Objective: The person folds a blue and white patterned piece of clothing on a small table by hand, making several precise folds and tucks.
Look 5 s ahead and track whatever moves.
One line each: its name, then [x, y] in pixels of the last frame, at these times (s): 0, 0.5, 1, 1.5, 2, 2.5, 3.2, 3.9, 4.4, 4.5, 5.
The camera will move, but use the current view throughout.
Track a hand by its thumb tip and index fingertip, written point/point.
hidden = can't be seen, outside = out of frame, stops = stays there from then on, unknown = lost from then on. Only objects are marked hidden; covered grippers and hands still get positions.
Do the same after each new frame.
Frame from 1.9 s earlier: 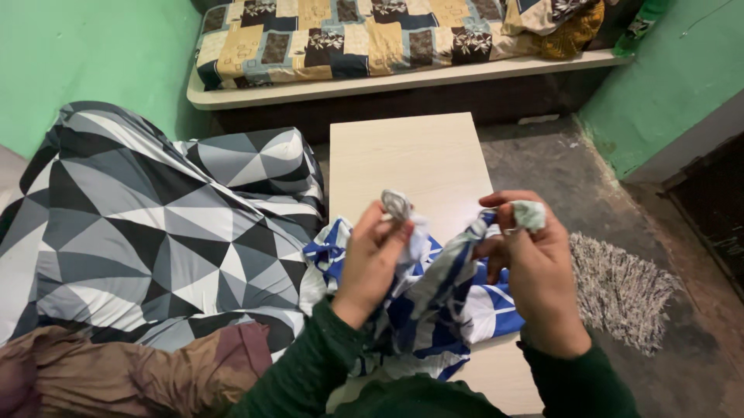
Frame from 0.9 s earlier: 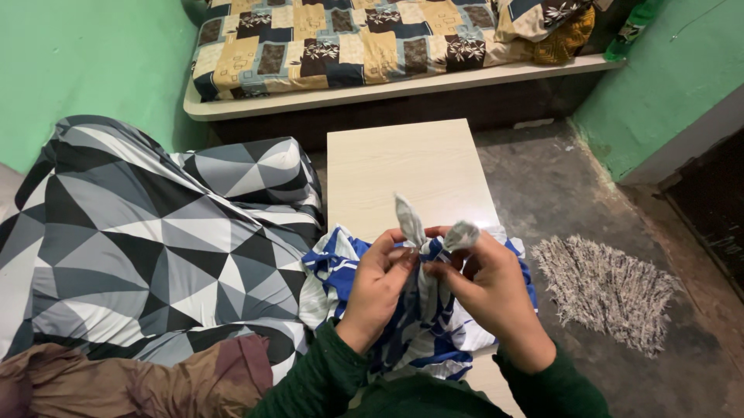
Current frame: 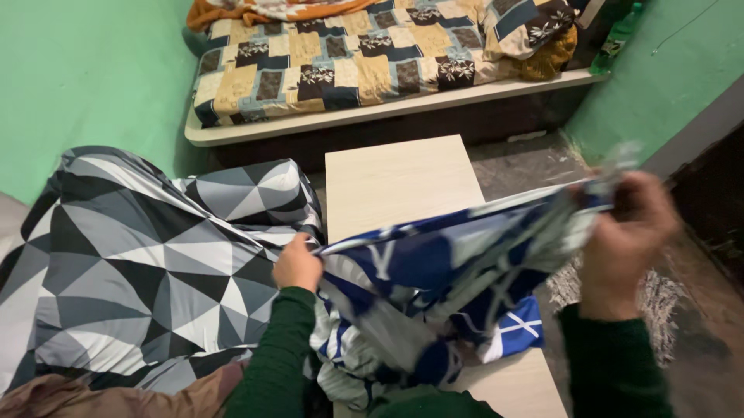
blue and white patterned cloth: [430, 284] [428, 297] [422, 313] [400, 299] [399, 307] [402, 309] [406, 310] [401, 310] [405, 308] [405, 309] [393, 316]
left hand: [308, 247]/[306, 235] [336, 263]/[309, 247] [441, 262]/[424, 244] [357, 229]/[358, 232] [343, 238]/[353, 240] [358, 244]/[368, 243] [367, 252]/[376, 249] [368, 260]/[379, 258] [366, 256]/[370, 260] [363, 255]/[371, 253] [347, 248]/[362, 246]
right hand: [583, 186]/[596, 185] [524, 211]/[523, 192] [435, 264]/[428, 208] [423, 285]/[431, 274] [425, 292]/[419, 294] [422, 292]/[417, 298] [423, 278]/[420, 273] [411, 276]/[420, 255] [436, 267]/[439, 260] [436, 276]/[430, 271] [405, 299]/[404, 287]

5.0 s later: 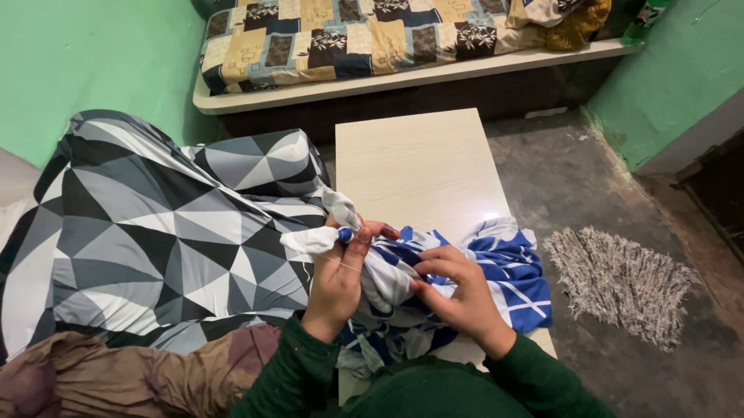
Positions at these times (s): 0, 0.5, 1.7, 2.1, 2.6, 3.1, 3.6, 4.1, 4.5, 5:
blue and white patterned cloth: [407, 302] [417, 294] [422, 296] stops
left hand: [362, 230]/[377, 229] [346, 230]/[351, 229] [372, 243]/[376, 237] [357, 232]/[364, 223] [356, 226]/[357, 215] [357, 229]/[361, 222] [355, 232]/[358, 224] [352, 233]/[354, 226] [357, 233]/[359, 226] [362, 236]/[361, 228]
right hand: [419, 285]/[418, 272] [429, 271]/[433, 267] [450, 266]/[463, 266] [442, 269]/[451, 259] [439, 270]/[429, 257] [448, 273]/[437, 268] [429, 283]/[433, 267] [427, 287]/[433, 273] [429, 287]/[436, 274] [441, 282]/[445, 276]

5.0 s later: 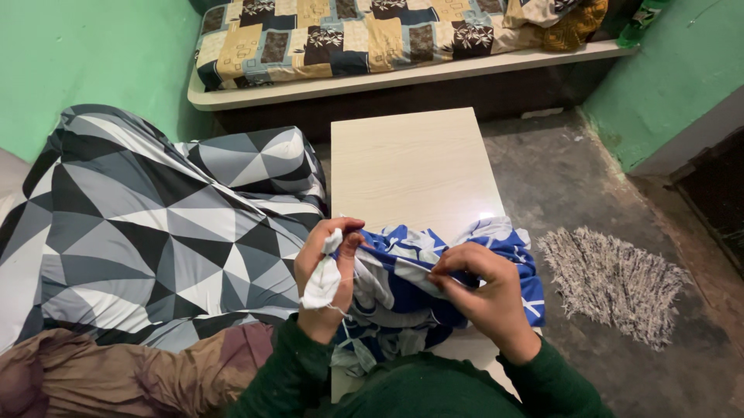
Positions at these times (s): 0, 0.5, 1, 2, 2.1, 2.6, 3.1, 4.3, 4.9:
blue and white patterned cloth: [416, 296] [425, 290] [425, 288] [430, 288] [430, 288] [428, 290] [427, 294] [428, 297] [420, 288]
left hand: [358, 232]/[356, 224] [380, 261]/[388, 236] [387, 257]/[393, 241] [388, 268]/[405, 256] [387, 268]/[395, 255] [405, 263]/[381, 263] [410, 282]/[400, 251] [440, 272]/[427, 245] [384, 258]/[398, 239]
right hand: [437, 279]/[441, 274] [465, 256]/[467, 245] [466, 254]/[470, 245] [473, 249]/[477, 242] [474, 249]/[478, 242] [466, 253]/[467, 245] [475, 251]/[475, 242] [455, 264]/[458, 257] [474, 258]/[475, 250]

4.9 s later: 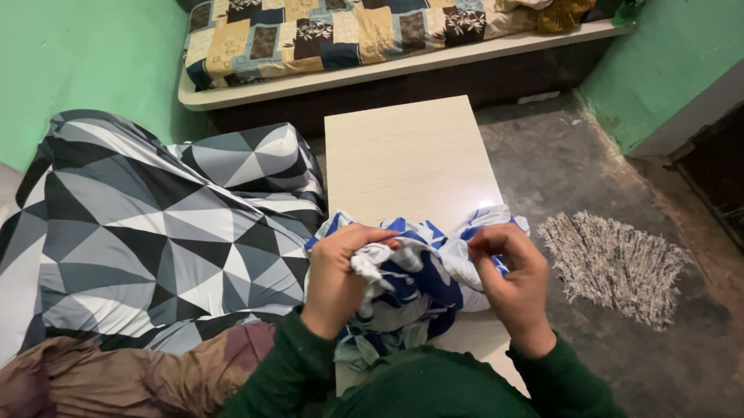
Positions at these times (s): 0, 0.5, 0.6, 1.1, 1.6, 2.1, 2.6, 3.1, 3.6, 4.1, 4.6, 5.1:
blue and white patterned cloth: [418, 281] [414, 284] [413, 285] [409, 290] [407, 288] [409, 284] [409, 289] [423, 288] [419, 282] [408, 291] [416, 284] [406, 290]
left hand: [380, 252]/[394, 233] [378, 261]/[384, 247] [375, 262]/[382, 251] [385, 291]/[390, 284] [369, 258]/[375, 250] [367, 245]/[375, 238] [366, 226]/[378, 218] [425, 279]/[411, 262] [380, 269]/[390, 256] [385, 270]/[391, 257] [386, 273]/[386, 257] [370, 263]/[375, 254]
right hand: [472, 249]/[473, 241] [442, 270]/[442, 263] [440, 267]/[441, 265] [434, 292]/[443, 292] [428, 274]/[431, 272] [442, 255]/[443, 245] [432, 285]/[431, 281] [437, 269]/[434, 258] [451, 264]/[446, 252] [408, 282]/[416, 259] [433, 266]/[426, 257] [412, 270]/[410, 266]

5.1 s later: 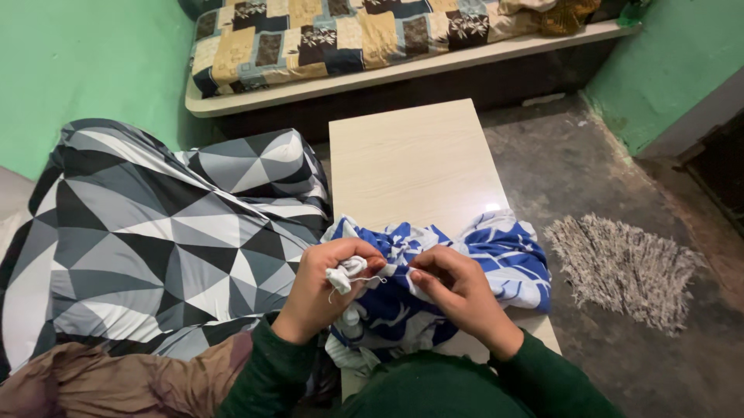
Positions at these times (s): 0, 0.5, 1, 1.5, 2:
blue and white patterned cloth: [409, 295] [409, 302] [411, 294] [411, 291] [421, 277]
left hand: [373, 269]/[378, 260] [362, 265]/[362, 261] [355, 253]/[360, 245] [358, 254]/[363, 250] [355, 265]/[370, 255]
right hand: [416, 275]/[414, 271] [396, 272]/[396, 274] [413, 271]/[410, 271] [425, 271]/[420, 274] [502, 209]/[529, 173]

